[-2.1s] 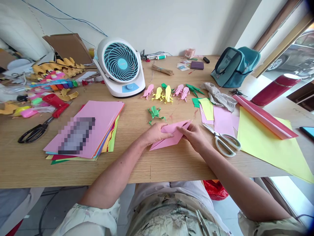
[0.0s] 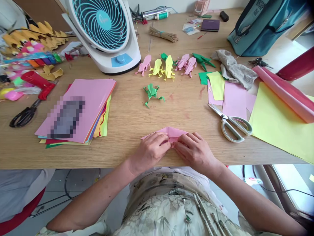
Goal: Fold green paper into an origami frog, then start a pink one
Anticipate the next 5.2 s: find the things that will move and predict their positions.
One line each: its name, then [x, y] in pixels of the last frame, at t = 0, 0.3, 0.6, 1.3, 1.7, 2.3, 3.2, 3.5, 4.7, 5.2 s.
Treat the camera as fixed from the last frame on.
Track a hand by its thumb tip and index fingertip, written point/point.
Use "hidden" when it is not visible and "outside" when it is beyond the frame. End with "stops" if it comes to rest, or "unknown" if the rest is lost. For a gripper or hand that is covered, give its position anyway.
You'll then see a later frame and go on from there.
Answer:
left hand: [170, 145]/[172, 146] [172, 145]/[171, 147] [164, 144]/[165, 146] [173, 144]/[172, 146] [173, 143]/[173, 147] [170, 139]/[171, 143] stops
right hand: [176, 146]/[177, 149] [176, 145]/[176, 149] [175, 144]/[177, 149] [179, 145]/[177, 146] [186, 144]/[184, 145] [186, 140]/[185, 142] [191, 139]/[190, 141] [191, 138]/[192, 141] [195, 137]/[195, 140] [193, 138]/[196, 140]

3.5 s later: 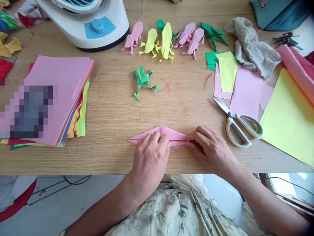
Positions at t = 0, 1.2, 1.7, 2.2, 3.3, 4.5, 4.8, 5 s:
left hand: [164, 143]/[166, 148] [167, 143]/[168, 148] [165, 141]/[167, 146] [175, 146]/[177, 145] [173, 158]/[184, 145] [177, 157]/[191, 144] [178, 156]/[192, 142] [179, 156]/[194, 142]
right hand: [188, 142]/[189, 145] [194, 142]/[193, 144] [191, 141]/[195, 144] [191, 140]/[196, 144] [202, 142]/[199, 144] [208, 154]/[195, 144] [212, 154]/[200, 143] [213, 154]/[202, 143]

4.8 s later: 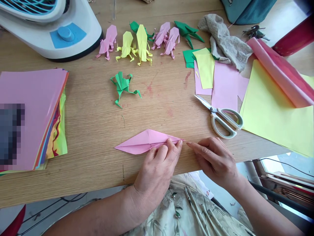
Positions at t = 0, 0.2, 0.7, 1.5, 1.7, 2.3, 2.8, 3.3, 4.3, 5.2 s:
left hand: [167, 159]/[180, 142] [169, 158]/[181, 143] [169, 156]/[182, 142] [168, 161]/[177, 149] [157, 161]/[167, 151] [156, 144]/[156, 150] [154, 143]/[154, 149] [154, 146]/[154, 150] [146, 146]/[146, 154] [146, 144]/[145, 146]
right hand: [198, 152]/[185, 143] [200, 151]/[187, 143] [196, 150]/[187, 143] [185, 153]/[176, 146] [184, 154]/[175, 146] [187, 156]/[170, 147] [183, 157]/[170, 149] [175, 158]/[167, 152] [177, 159]/[164, 148] [179, 158]/[166, 148]

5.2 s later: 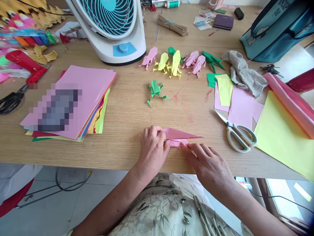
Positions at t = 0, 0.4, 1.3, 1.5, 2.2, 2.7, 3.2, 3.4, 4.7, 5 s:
partly folded pink origami paper: [171, 137] [171, 137] [170, 137] [170, 137] [171, 136] [167, 136] [168, 137] [167, 137] [165, 138] [164, 138]
left hand: [166, 140]/[165, 142] [168, 140]/[165, 141] [165, 141]/[165, 142] [164, 142]/[164, 144] [170, 143]/[172, 142] [168, 151]/[174, 143] [167, 154]/[173, 143] [167, 155]/[172, 142] [152, 156]/[160, 147] [151, 159]/[160, 150]
right hand: [195, 159]/[184, 148] [191, 159]/[180, 147] [199, 162]/[180, 145] [197, 161]/[177, 145] [195, 159]/[176, 144] [187, 158]/[173, 144] [191, 155]/[179, 148] [189, 156]/[178, 145] [177, 157]/[169, 143] [177, 157]/[169, 143]

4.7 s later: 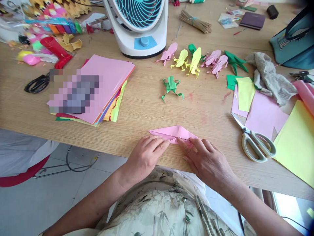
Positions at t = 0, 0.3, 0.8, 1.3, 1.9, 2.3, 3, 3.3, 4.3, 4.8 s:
left hand: [162, 149]/[171, 143] [161, 152]/[170, 145] [163, 153]/[171, 145] [167, 153]/[175, 142] [166, 154]/[170, 144] [177, 157]/[181, 146] [171, 154]/[181, 144] [171, 152]/[182, 143] [166, 156]/[174, 141] [177, 162]/[185, 139]
right hand: [186, 155]/[180, 140] [186, 155]/[180, 140] [186, 154]/[180, 140] [186, 155]/[180, 140] [186, 155]/[180, 141] [185, 154]/[182, 146] [187, 156]/[181, 142] [194, 157]/[185, 142] [192, 159]/[182, 148] [198, 163]/[197, 142]

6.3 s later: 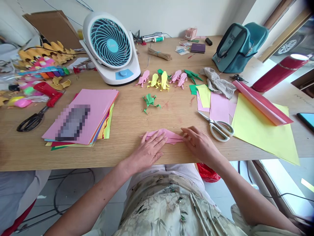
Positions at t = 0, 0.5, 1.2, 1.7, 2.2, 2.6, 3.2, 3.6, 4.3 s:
partly folded pink origami paper: [165, 136] [161, 139] [164, 144] [160, 147] [160, 142] [160, 136] [162, 136] [161, 138] [163, 138]
left hand: [162, 152]/[168, 139] [156, 143]/[161, 140] [153, 161]/[166, 149] [152, 149]/[160, 144] [155, 149]/[163, 139] [160, 140]/[164, 135] [156, 139]/[157, 142] [160, 144]/[160, 146] [159, 145]/[167, 139]
right hand: [185, 138]/[181, 131] [167, 150]/[167, 145] [172, 156]/[167, 148] [160, 164]/[158, 151] [162, 152]/[159, 147] [166, 139]/[163, 141] [166, 143]/[166, 140] [164, 145]/[165, 146] [165, 147]/[163, 146]

